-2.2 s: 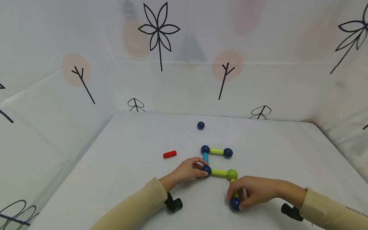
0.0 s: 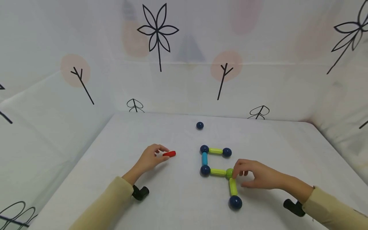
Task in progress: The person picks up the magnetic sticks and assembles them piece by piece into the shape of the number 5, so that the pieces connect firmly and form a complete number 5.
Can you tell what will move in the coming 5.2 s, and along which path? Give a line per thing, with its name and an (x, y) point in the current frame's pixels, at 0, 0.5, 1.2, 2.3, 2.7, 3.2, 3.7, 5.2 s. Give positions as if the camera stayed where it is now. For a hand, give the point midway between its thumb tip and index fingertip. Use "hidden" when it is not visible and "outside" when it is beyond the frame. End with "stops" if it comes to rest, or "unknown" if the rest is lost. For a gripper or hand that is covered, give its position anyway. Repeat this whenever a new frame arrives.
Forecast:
red magnetic stick: (169, 154) (169, 154) (170, 154) (182, 164) (188, 171) (199, 182) (209, 189) (221, 200)
left hand: (174, 155) (171, 155) (171, 156) (184, 165) (190, 173) (201, 183) (211, 191) (220, 197)
right hand: (242, 184) (238, 179) (237, 178) unknown

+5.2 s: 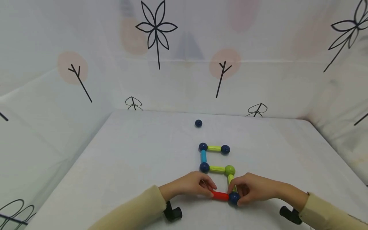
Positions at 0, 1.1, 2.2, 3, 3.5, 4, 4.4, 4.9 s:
dark blue magnetic ball: (198, 123) (198, 123) (198, 123) (199, 124) (189, 128) (188, 141) (191, 151) (196, 168)
left hand: (219, 193) (202, 139) (201, 124) (204, 124) (195, 127) (194, 140) (197, 151) (202, 169)

